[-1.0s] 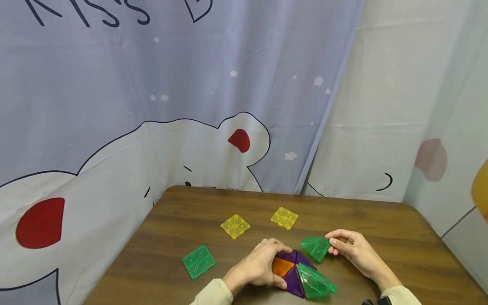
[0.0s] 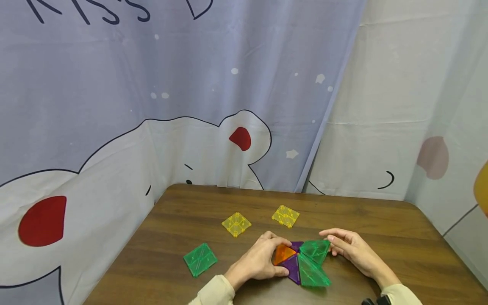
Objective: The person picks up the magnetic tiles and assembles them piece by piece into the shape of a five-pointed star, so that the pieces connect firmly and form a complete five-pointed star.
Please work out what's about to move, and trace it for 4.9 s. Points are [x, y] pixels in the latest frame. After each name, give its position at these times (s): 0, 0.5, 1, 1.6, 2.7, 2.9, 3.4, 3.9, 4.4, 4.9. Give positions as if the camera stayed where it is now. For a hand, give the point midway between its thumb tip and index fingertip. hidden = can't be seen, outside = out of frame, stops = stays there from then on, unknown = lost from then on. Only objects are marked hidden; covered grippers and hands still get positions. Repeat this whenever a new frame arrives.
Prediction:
purple, orange and green magnetic tile assembly: [299, 261] [311, 270] stops
yellow magnetic tile piece: [285, 216] [285, 216] [287, 216] [293, 222] [303, 229] [303, 229] [304, 228] [306, 225] [304, 227] [300, 229]
left hand: [287, 257] [295, 263] [282, 224] [287, 231] [290, 230] [290, 230] [291, 229] [293, 220] [292, 218] [286, 221]
right hand: [321, 235] [322, 235] [329, 224] [321, 217] [308, 226] [308, 227] [312, 224] [315, 223] [314, 225] [328, 221]

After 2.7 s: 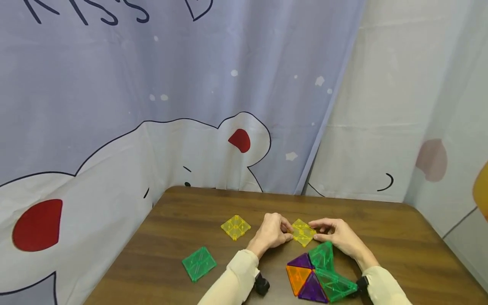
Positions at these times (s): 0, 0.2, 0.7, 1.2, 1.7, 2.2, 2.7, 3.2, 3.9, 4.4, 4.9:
purple, orange and green magnetic tile assembly: [314, 274] [314, 274] [314, 274] [314, 274] [314, 274] [314, 274] [314, 274] [314, 274] [320, 266] [314, 247] [310, 245]
yellow magnetic tile piece: [303, 232] [303, 232] [304, 231] [306, 228] [304, 230] [300, 232] [300, 232] [297, 232] [294, 232] [283, 231] [288, 233]
left hand: [290, 233] [290, 232] [291, 232] [293, 223] [291, 221] [286, 223] [285, 224] unknown
right hand: [308, 229] [308, 229] [312, 227] [315, 225] [314, 227] [328, 223] [355, 250] [336, 275] [339, 254] [332, 236] [327, 233]

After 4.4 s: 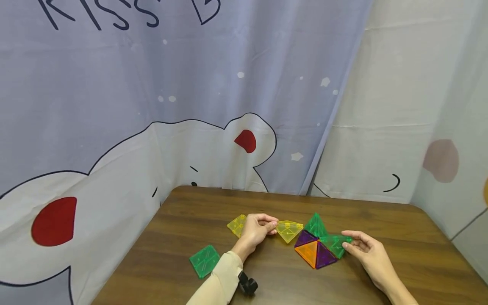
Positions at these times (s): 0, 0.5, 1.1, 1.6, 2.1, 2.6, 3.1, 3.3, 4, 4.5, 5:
yellow magnetic tile piece: [289, 230] [294, 232] [294, 231] [306, 223] stops
yellow magnetic tile piece: [238, 225] [238, 225] [238, 225] [238, 225] [240, 225] [243, 225] [254, 239] [256, 240] [256, 244] [258, 243] [261, 234]
left hand: [275, 221] [282, 220] [284, 225] [290, 222] [258, 209] [239, 221] [248, 237] [248, 238] [246, 242] [249, 240] [251, 225]
right hand: [338, 236] [333, 233] [333, 234] [339, 236] [336, 224] [270, 225] [265, 236] [264, 240] [262, 240] [263, 239] [268, 233]

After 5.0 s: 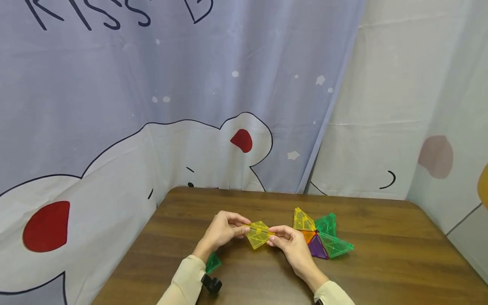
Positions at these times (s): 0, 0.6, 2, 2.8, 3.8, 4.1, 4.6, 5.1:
purple, orange and green magnetic tile assembly: [318, 241] [318, 241] [316, 240] [308, 243] [306, 243] stops
green magnetic tile piece: [326, 224] [326, 224] [326, 224] [326, 224] [326, 224] [327, 236] stops
yellow magnetic tile piece: [258, 234] [259, 233] [265, 231] [285, 235] [287, 233] [289, 224] stops
left hand: [248, 225] [248, 224] [252, 223] [271, 225] [274, 225] [276, 222] [262, 218] [216, 228]
right hand: [266, 232] [267, 231] [335, 224] [329, 223] [327, 227] [329, 230] [331, 222] [325, 205]

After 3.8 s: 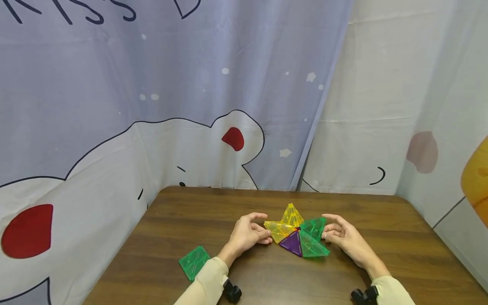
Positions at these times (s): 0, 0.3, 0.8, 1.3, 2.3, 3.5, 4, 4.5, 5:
yellow magnetic tile piece: [279, 230] [281, 222] stops
green magnetic tile piece: [194, 263] [194, 263] [194, 263] [194, 263] [207, 260] [249, 256] [249, 260] [248, 261] [250, 254]
left hand: [267, 223] [268, 220] [255, 216] [207, 228] [209, 254] [237, 251] [236, 252] [236, 253] [237, 244]
right hand: [319, 223] [321, 227] [323, 219] [317, 202] [258, 244] [255, 252] [255, 253] [255, 250] [258, 247]

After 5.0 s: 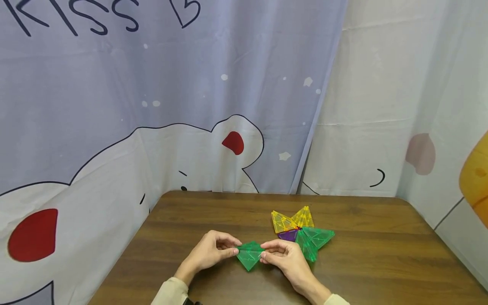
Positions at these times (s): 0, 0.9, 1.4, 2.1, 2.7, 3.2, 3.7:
green magnetic tile piece: [320, 236] [320, 236] [320, 236] [317, 237] [310, 240] stops
green magnetic tile piece: [249, 255] [247, 251] [245, 247] [258, 240] [274, 238] stops
left hand: [238, 247] [233, 243] [233, 241] [244, 236] [260, 232] stops
right hand: [259, 250] [260, 242] [321, 206] [314, 232] [307, 237] stops

